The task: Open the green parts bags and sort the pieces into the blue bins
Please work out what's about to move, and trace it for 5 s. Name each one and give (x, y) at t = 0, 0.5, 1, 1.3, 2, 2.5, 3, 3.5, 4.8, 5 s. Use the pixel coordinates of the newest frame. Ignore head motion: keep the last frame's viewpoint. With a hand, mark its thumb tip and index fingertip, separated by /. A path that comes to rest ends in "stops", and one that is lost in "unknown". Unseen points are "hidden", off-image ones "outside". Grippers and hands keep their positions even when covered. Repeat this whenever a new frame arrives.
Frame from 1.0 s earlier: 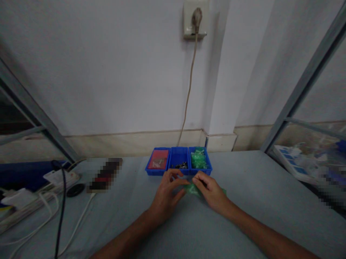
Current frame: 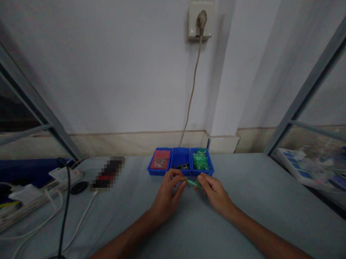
small green parts bag: (193, 183) (189, 186) (191, 181) (186, 176) (190, 181) (189, 183) (192, 184) (188, 184) (189, 185) (191, 183)
left hand: (184, 183)/(189, 182) (183, 178)/(183, 188) (185, 182)/(187, 183) (182, 176)/(183, 184) (186, 185)/(189, 182) (183, 178)/(187, 185) (187, 188)/(190, 181) (183, 178)/(184, 186) (184, 179)/(184, 193) (183, 184)/(185, 177)
right hand: (198, 176)/(198, 189) (194, 187)/(189, 183) (198, 176)/(197, 190) (196, 184)/(193, 172) (198, 175)/(197, 189) (194, 186)/(187, 179) (195, 178)/(196, 191) (193, 189)/(188, 179) (195, 182)/(194, 189) (196, 179)/(201, 190)

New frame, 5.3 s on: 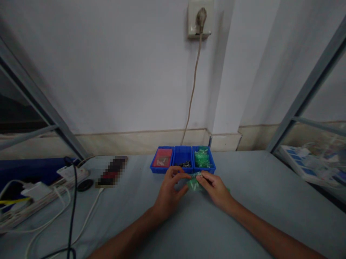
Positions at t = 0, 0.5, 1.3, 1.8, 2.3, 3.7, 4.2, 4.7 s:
small green parts bag: (195, 183) (190, 175) (194, 182) (197, 183) (190, 176) (193, 173) (189, 178) (188, 179)
left hand: (187, 183)/(190, 177) (186, 176)/(184, 183) (185, 178)/(187, 177) (189, 184)/(193, 178) (183, 174)/(185, 182) (188, 184)/(190, 169) (185, 178)/(187, 179) (182, 174)/(182, 183)
right hand: (197, 176)/(200, 187) (197, 183)/(195, 178) (199, 175)/(198, 179) (197, 176)/(197, 177) (198, 183)/(195, 169) (197, 176)/(199, 185) (198, 174)/(193, 180) (196, 181)/(191, 168)

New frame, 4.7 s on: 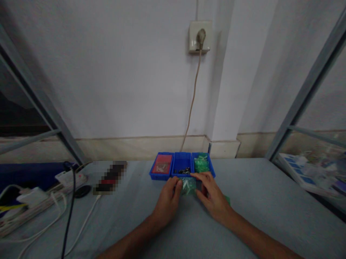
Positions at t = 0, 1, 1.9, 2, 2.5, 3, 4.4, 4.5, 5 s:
small green parts bag: (188, 186) (192, 186) (188, 185) (189, 186) (193, 191) (194, 187) (201, 164) stops
left hand: (182, 181)/(182, 190) (180, 180)/(187, 180) (183, 182)/(186, 190) (185, 182)/(187, 190) (187, 193)/(191, 180) (191, 189)/(186, 198) (186, 187)/(188, 186) (187, 187)/(188, 187) (187, 188)/(189, 190)
right hand: (196, 188)/(191, 175) (196, 186)/(199, 194) (198, 186)/(195, 178) (196, 190)/(193, 175) (196, 184)/(201, 195) (193, 193)/(191, 181) (199, 182)/(200, 161) (198, 184)/(199, 163) (207, 173)/(209, 171)

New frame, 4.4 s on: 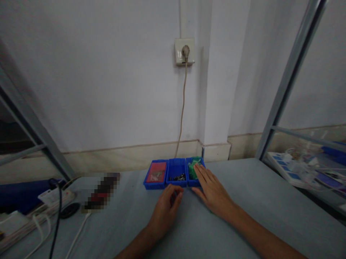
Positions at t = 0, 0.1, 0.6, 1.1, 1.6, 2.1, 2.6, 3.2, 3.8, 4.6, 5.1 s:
small green parts bag: (219, 203) (219, 203) (219, 203) (198, 216) (193, 202) (188, 196) stops
left hand: (181, 194)/(183, 193) (182, 194)/(183, 194) (182, 196)/(184, 198) (183, 196)/(185, 199) (180, 194)/(183, 194) (184, 201)/(186, 191) (184, 199)/(182, 201) (184, 200)/(183, 202) (185, 200)/(184, 203) (185, 200)/(186, 202) (183, 198)/(183, 187)
right hand: (194, 188)/(194, 167) (194, 190)/(192, 169) (201, 178)/(203, 175) (193, 210)/(194, 210) (193, 208)/(189, 198) (192, 193)/(192, 197) (189, 197)/(190, 195) stops

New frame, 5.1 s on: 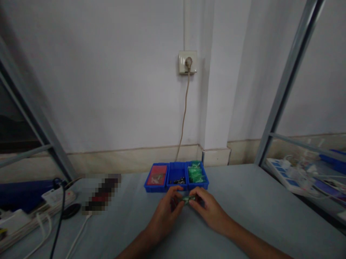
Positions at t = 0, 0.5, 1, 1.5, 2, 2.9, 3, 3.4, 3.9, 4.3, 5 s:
left hand: (184, 201)/(183, 190) (185, 201)/(185, 203) (187, 201)/(184, 207) (185, 200)/(182, 208) (182, 195)/(182, 200) (183, 197)/(180, 204) (183, 197)/(181, 203) (184, 199)/(181, 206) (183, 197)/(181, 204) (184, 198)/(182, 204) (184, 197)/(184, 199)
right hand: (189, 201)/(190, 201) (188, 202)/(194, 206) (190, 199)/(194, 205) (190, 198)/(193, 203) (191, 197)/(195, 202) (191, 198)/(195, 203) (191, 198)/(194, 203) (191, 198)/(191, 201) (191, 198)/(193, 202) (191, 197)/(193, 201) (193, 194)/(194, 199)

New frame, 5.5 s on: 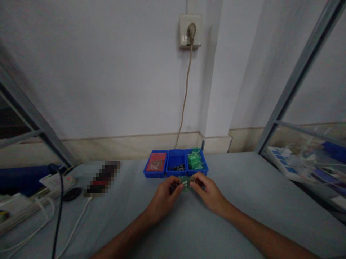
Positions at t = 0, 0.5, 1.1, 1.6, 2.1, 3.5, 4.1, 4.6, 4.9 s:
right hand: (190, 182)/(192, 186) (192, 180)/(194, 184) (188, 187)/(189, 188) (188, 186)/(189, 188) (188, 187)/(192, 189) (188, 188)/(187, 188) (188, 186)/(195, 191) (188, 186)/(195, 191) (186, 190)/(188, 190)

